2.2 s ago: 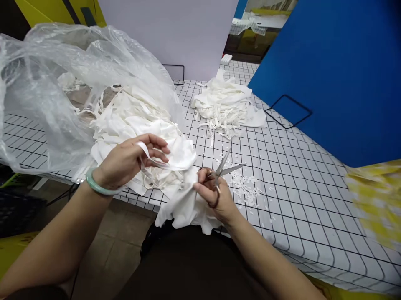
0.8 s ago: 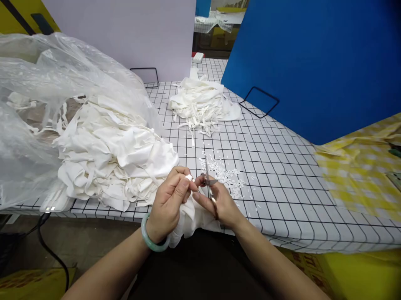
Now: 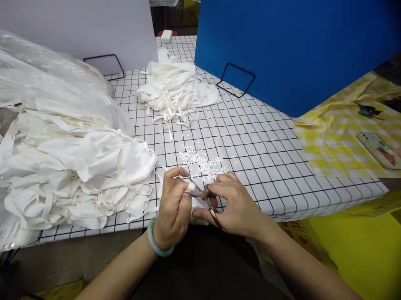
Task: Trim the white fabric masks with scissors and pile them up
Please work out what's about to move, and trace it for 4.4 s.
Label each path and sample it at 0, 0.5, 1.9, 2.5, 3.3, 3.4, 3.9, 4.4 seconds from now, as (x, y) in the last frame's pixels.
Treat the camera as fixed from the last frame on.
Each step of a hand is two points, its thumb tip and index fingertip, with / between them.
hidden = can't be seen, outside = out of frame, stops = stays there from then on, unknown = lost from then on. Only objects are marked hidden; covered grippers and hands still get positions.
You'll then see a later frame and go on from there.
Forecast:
metal scissors with copper handles: (204, 194) (205, 195) (181, 212) (196, 94) (142, 160) (136, 165) (169, 181) (197, 200)
white fabric mask with straps: (197, 208) (199, 208) (167, 219) (173, 82) hidden hidden hidden hidden
white fabric mask with straps: (137, 161) (137, 161) (137, 161) (137, 161) (109, 160) (107, 160) (118, 164) (139, 176)
left hand: (185, 190)/(198, 200) (190, 193)/(203, 199) (166, 229)/(164, 203) (180, 136)/(182, 125) (110, 180)/(112, 190) (109, 187)/(118, 190) (143, 193)/(161, 203) (178, 193)/(187, 204)
right hand: (190, 214)/(212, 208) (190, 212)/(215, 208) (180, 224)/(182, 221) (181, 104)/(187, 96) (131, 172)/(132, 161) (124, 181)/(122, 167) (143, 206)/(156, 199) (184, 222)/(202, 211)

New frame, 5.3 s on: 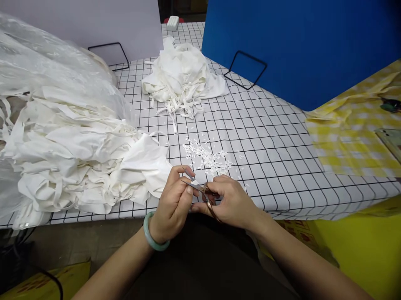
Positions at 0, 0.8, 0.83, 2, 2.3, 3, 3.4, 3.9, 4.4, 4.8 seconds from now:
metal scissors with copper handles: (204, 191) (231, 177) (226, 175) (179, 166) (182, 175) (181, 180) (174, 179) (181, 176) (186, 188) (188, 192)
white fabric mask with straps: (147, 165) (172, 183) (175, 189) (171, 198) (168, 199) (169, 204) (170, 204) (170, 207) (174, 210) (175, 206)
left hand: (189, 186)/(199, 198) (188, 192)/(185, 199) (180, 182)/(178, 189) (160, 188)/(167, 183) (145, 206)/(155, 192) (152, 186)/(160, 196) (161, 190)/(172, 201) (149, 178)/(163, 188) (162, 184)/(170, 198) (168, 185)/(174, 199)
right hand: (188, 207)/(211, 205) (212, 185)/(214, 182) (207, 183)/(210, 179) (166, 179)/(167, 172) (171, 183)/(168, 179) (160, 190)/(164, 181) (155, 197)/(161, 182) (154, 197)/(159, 185) (173, 207)/(191, 203) (173, 211)/(193, 206)

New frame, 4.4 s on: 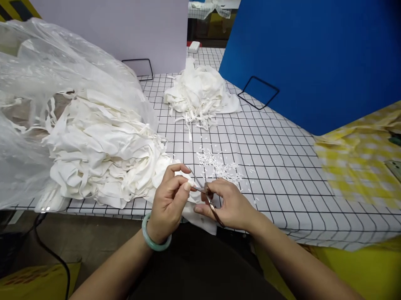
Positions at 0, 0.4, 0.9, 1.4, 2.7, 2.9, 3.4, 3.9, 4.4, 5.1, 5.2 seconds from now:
metal scissors with copper handles: (204, 191) (205, 195) (208, 195) (232, 192) (237, 117) (242, 39) (159, 143) (205, 213) (196, 170) (207, 194) (209, 194)
white fabric mask with straps: (194, 208) (193, 205) (191, 197) (192, 188) (198, 148) (210, 67) (195, 81) hidden hidden hidden hidden
white fabric mask with straps: hidden hidden hidden hidden hidden hidden (130, 139) (120, 126) (155, 156) (156, 150) (158, 152)
left hand: (188, 182)/(193, 196) (191, 185)/(195, 198) (199, 186)/(203, 199) (218, 184)/(221, 195) (192, 92)/(192, 100) (210, 54)/(207, 48) (171, 168)/(174, 172) (157, 160)/(162, 156) (179, 191)/(191, 195) (190, 184)/(200, 194) (193, 186)/(203, 198)
right hand: (192, 206)/(207, 206) (192, 210)/(209, 209) (194, 208)/(217, 211) (218, 201)/(229, 210) (207, 123)/(218, 125) (223, 57)/(233, 56) (156, 151)/(162, 145) (189, 229)/(204, 217) (180, 183)/(190, 177) (199, 210)/(209, 200) (202, 214)/(215, 206)

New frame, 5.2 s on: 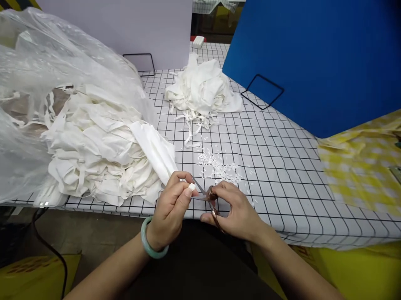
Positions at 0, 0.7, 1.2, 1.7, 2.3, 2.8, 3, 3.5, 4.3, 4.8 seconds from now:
metal scissors with copper handles: (206, 195) (210, 202) (224, 204) (242, 194) (218, 191) (211, 174) (211, 165) (188, 147) (182, 180) (198, 173)
white fabric mask with straps: (155, 152) (165, 155) (175, 157) (185, 167) (181, 176) (183, 185) (173, 188) (180, 195) (178, 201) (181, 201)
left hand: (189, 187)/(199, 199) (196, 196)/(205, 206) (216, 195)/(220, 207) (222, 226)/(225, 233) (168, 134)/(167, 138) (176, 140)/(179, 140) (146, 173)/(143, 179) (166, 178)/(177, 184) (170, 199)/(170, 193) (175, 185)/(177, 193)
right hand: (198, 215)/(211, 207) (199, 219)/(221, 218) (214, 214)/(235, 220) (234, 206)/(223, 200) (201, 202)/(206, 198) (193, 174)/(202, 173) (197, 169)/(203, 166) (171, 156)/(179, 154) (176, 183)/(178, 180) (177, 189)/(180, 177)

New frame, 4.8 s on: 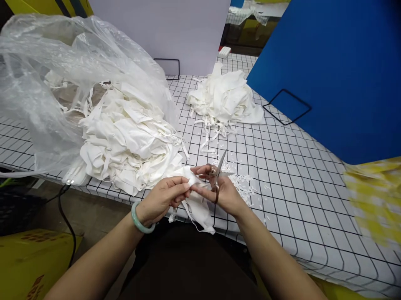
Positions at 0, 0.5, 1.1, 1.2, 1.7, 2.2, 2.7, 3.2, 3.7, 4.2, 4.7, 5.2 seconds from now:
metal scissors with copper handles: (216, 176) (219, 153) (215, 189) (213, 195) (215, 202) (219, 203) (242, 211) (199, 203) (287, 55) (192, 128) (242, 184) (216, 137)
white fabric mask with straps: (196, 200) (199, 196) (199, 201) (200, 201) (206, 202) (209, 202) (203, 187) (187, 195) (240, 52) (224, 86) hidden hidden
white fabric mask with straps: hidden hidden hidden hidden hidden hidden hidden hidden hidden (168, 135) (176, 143) (180, 148)
left hand: (193, 184)/(193, 192) (182, 183)/(187, 189) (194, 179)/(201, 191) (198, 183)/(205, 194) (204, 190)/(211, 201) (208, 191)/(217, 203) (239, 197)/(242, 210) (174, 204)/(183, 202) (222, 119)/(229, 106) (178, 148)/(181, 146) (200, 172)/(205, 186) (173, 181)/(180, 183)
right hand: (193, 188)/(196, 177) (200, 167)/(204, 160) (199, 199)/(206, 194) (201, 211)/(214, 205) (202, 216)/(222, 218) (205, 213)/(228, 221) (230, 213)/(253, 231) (196, 212)/(199, 209) (254, 72)/(268, 64) (179, 133)/(186, 134) (204, 190)/(212, 183) (196, 157)/(202, 149)

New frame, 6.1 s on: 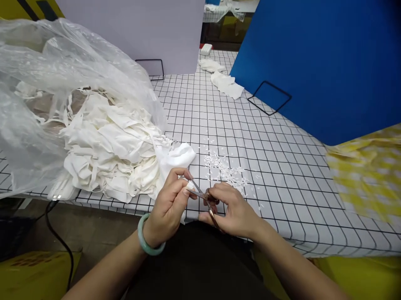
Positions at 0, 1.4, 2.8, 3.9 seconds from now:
metal scissors with copper handles: (204, 197) (257, 193) (175, 156) (205, 193)
white fabric mask with straps: (174, 163) (189, 168) (169, 190) (182, 175)
left hand: (188, 186)/(197, 199) (242, 208)/(247, 212) (171, 176)/(181, 186) (192, 186)/(202, 196)
right hand: (196, 214)/(212, 211) (245, 202)/(231, 193) (158, 182)/(165, 173) (195, 207)/(218, 209)

